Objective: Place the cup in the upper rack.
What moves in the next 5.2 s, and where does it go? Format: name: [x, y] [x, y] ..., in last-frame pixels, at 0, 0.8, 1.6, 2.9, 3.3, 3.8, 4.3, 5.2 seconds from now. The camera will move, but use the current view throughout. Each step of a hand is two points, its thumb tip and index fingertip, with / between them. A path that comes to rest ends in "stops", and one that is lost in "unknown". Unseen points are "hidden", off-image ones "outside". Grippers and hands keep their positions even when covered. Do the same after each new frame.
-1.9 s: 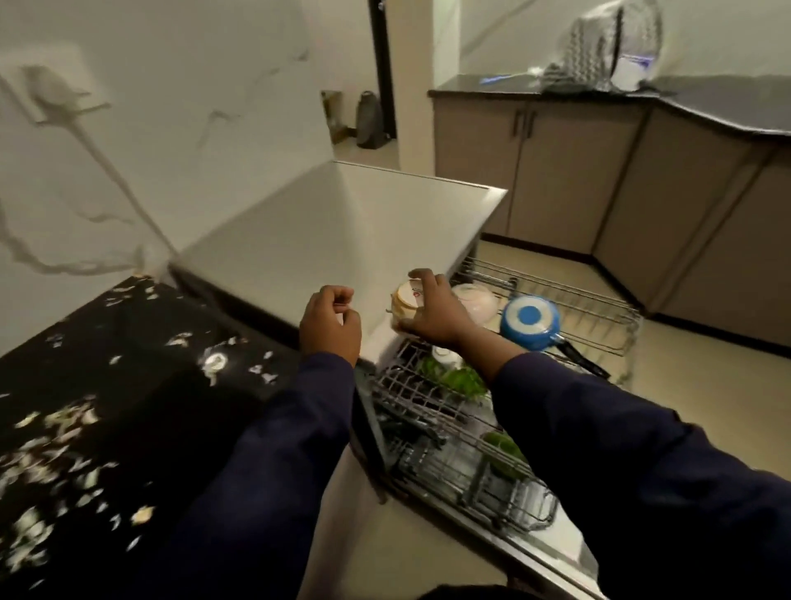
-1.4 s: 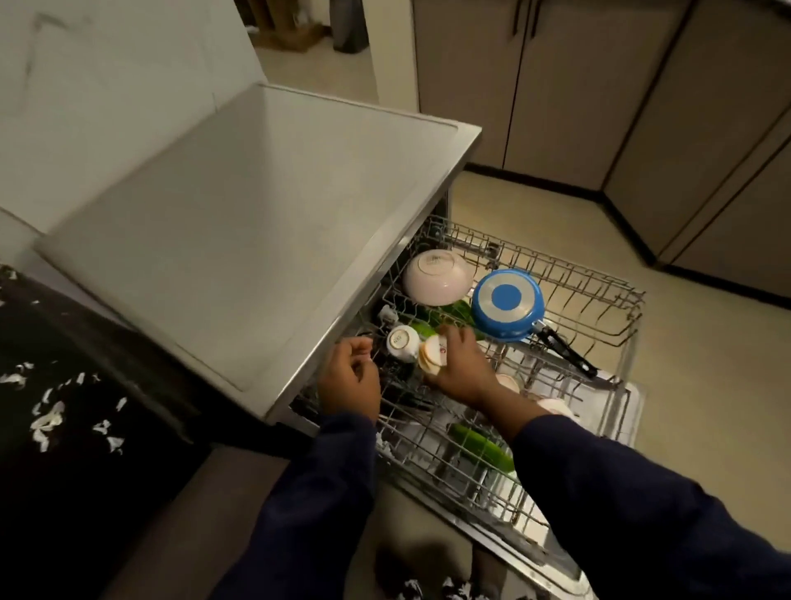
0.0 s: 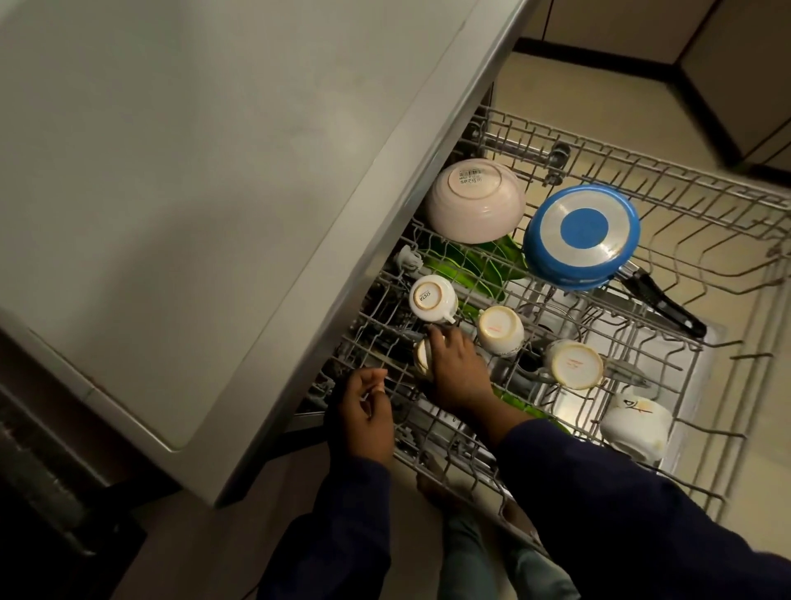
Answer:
wide white cup with black markings: [637, 424] hidden [654, 387] [645, 392] hidden hidden hidden hidden
left hand: [375, 387]/[387, 371] [486, 363]/[499, 353] [588, 360]/[608, 354] [548, 375]/[565, 367] [541, 360]/[550, 349] [131, 464]/[164, 411] unknown
right hand: [416, 379]/[428, 324] [575, 372]/[579, 360] [616, 404]/[645, 363] [618, 414]/[645, 359] [629, 385]/[645, 341] [344, 316]/[359, 306] unknown

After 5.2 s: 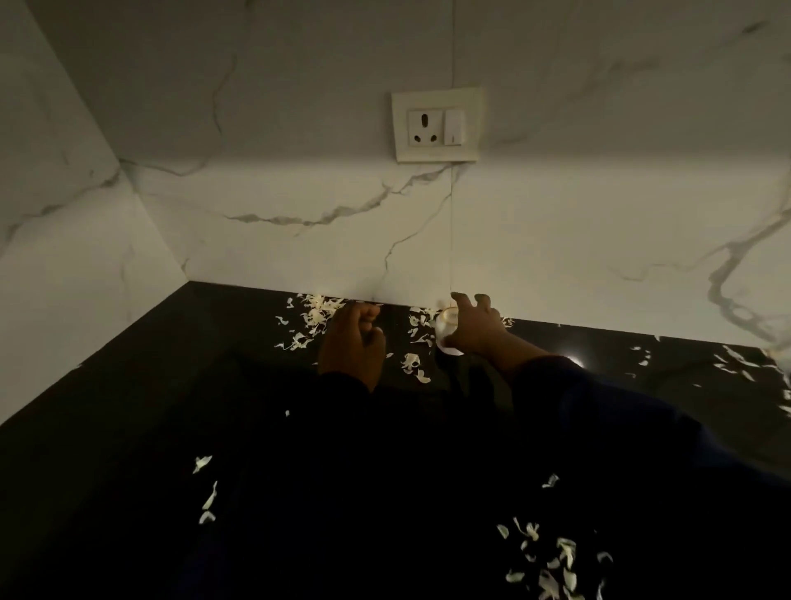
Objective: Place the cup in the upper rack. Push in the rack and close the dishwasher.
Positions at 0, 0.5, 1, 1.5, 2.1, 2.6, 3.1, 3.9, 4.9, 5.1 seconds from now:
small white teacup: [449, 329] [458, 333] [585, 510] outside hidden outside outside outside outside outside
left hand: [375, 324]/[372, 305] [393, 333]/[392, 315] [546, 516]/[558, 487] unknown
right hand: [441, 338]/[456, 292] [444, 346]/[460, 305] [567, 577]/[613, 493] unknown

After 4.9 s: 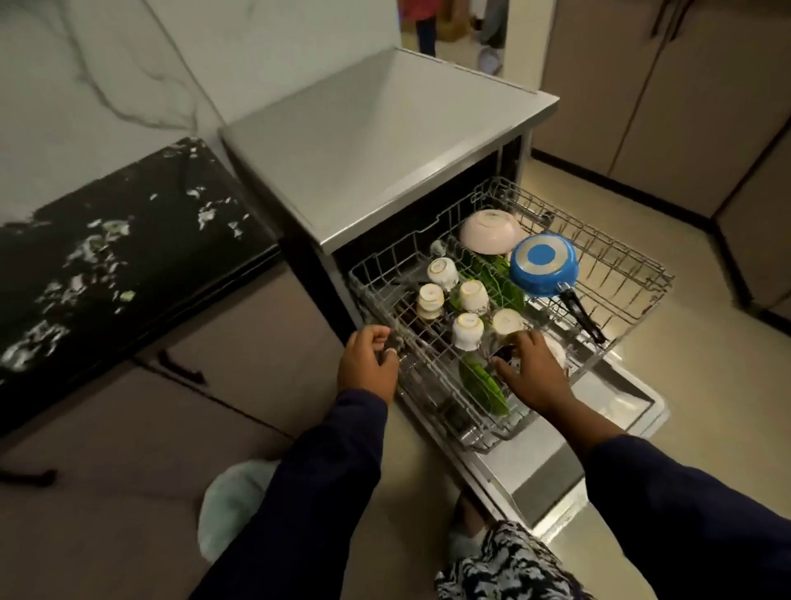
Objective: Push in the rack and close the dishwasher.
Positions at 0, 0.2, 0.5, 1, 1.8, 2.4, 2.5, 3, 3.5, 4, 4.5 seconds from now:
upper wire dishwasher rack: [507, 303] [507, 303] [507, 303] [507, 303] [519, 290] [483, 262] [480, 258] [450, 241] [433, 225] [455, 245] [455, 245]
lower wire dishwasher rack: [463, 396] [463, 396] [463, 396] [463, 396] [463, 396] [463, 396] [463, 396] [463, 396] [463, 396] [463, 396] [475, 370]
left hand: [387, 348]/[387, 332] [369, 417]/[368, 395] [401, 437]/[396, 412] [549, 383]/[538, 372] [547, 398]/[540, 407] [484, 358]/[490, 349] [478, 355]/[481, 346] [452, 308]/[451, 311] [438, 318]/[440, 312] [471, 335]/[469, 330] [496, 381]/[486, 383]
right hand: [492, 358]/[506, 343] [490, 402]/[501, 376] [527, 422]/[535, 390] [646, 324]/[655, 312] [646, 309]/[639, 302] [580, 261]/[581, 259] [575, 259]/[577, 256] [524, 230]/[526, 231] [495, 214]/[494, 209] [529, 280]/[529, 281] [547, 372]/[544, 381]

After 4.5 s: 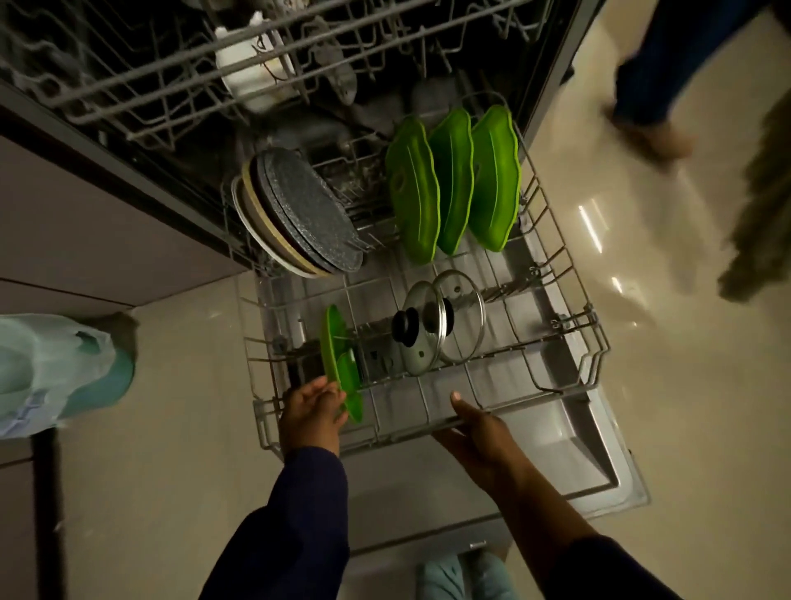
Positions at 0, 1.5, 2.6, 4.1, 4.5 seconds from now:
lower wire dishwasher rack: [414, 297] [356, 148] [360, 145] hidden [360, 161]
steel dishwasher door: [457, 445] [457, 445] [457, 445] [441, 400] [439, 398]
left hand: [334, 388]/[326, 376] [268, 284]/[266, 275] [290, 299]/[286, 291] [387, 534]/[370, 549] [375, 554]/[354, 589]
right hand: [450, 399]/[440, 408] [374, 159]/[379, 172] [397, 171]/[392, 159] [533, 529]/[519, 496] [543, 546]/[534, 520]

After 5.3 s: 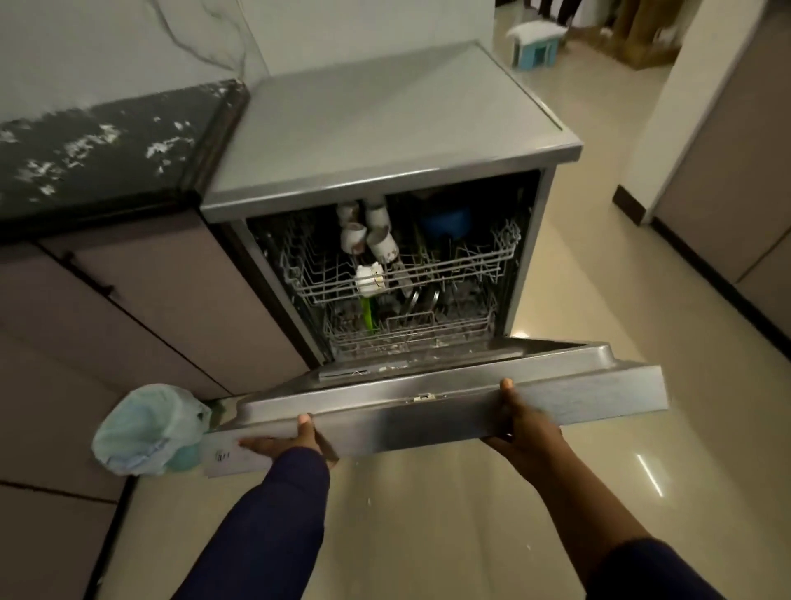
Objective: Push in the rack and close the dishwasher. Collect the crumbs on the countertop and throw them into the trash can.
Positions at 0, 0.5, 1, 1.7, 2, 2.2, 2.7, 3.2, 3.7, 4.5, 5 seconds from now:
steel dishwasher door: [433, 396] [419, 316] [418, 301] [420, 298] [420, 303] [426, 301] [426, 301] [380, 312] [380, 312] hidden hidden
left hand: [303, 411]/[240, 444] [302, 312]/[248, 319] [297, 233]/[248, 262] [293, 164]/[244, 228] [303, 190]/[262, 234] [294, 187]/[285, 218] [258, 215]/[260, 228] [106, 194]/[104, 194] outside/[1, 192] [30, 136]/[33, 136] [19, 121]/[29, 123]
right hand: [493, 383]/[514, 404] [469, 273]/[488, 289] [455, 210]/[468, 228] [445, 144]/[448, 176] [443, 154]/[444, 165] [444, 151]/[443, 161] [432, 156]/[436, 185] [249, 147]/[244, 157] [131, 160]/[157, 147] [133, 133]/[175, 110] [46, 152]/[82, 136]

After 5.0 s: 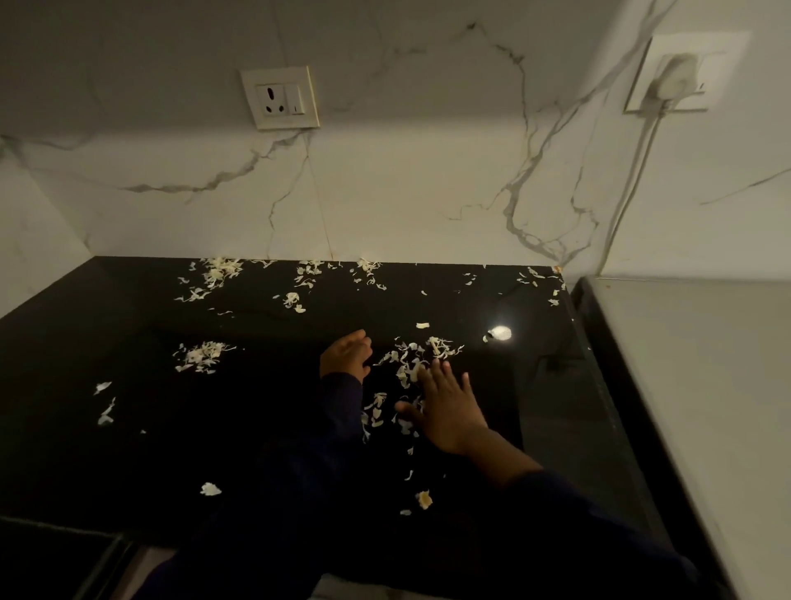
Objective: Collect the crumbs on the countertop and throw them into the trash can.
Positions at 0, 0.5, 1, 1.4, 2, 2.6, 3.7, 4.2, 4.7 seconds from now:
white crumbs and peel scraps: [414, 369] [410, 390] [412, 369] [411, 365] [405, 370] stops
left hand: [367, 344]/[364, 334] [353, 357]/[354, 346] [328, 338]/[328, 330] [342, 315]/[339, 311] [372, 300]/[368, 298] [413, 271]/[409, 267] [378, 268]/[376, 265] [338, 289]/[338, 287] [314, 312]/[316, 309]
right hand: [398, 400]/[421, 360] [386, 517]/[454, 422] [383, 391]/[442, 357] [435, 341]/[486, 313] [411, 332]/[424, 302] [520, 282]/[568, 272] [414, 299]/[422, 282] [441, 300]/[459, 282] [383, 355]/[396, 324]

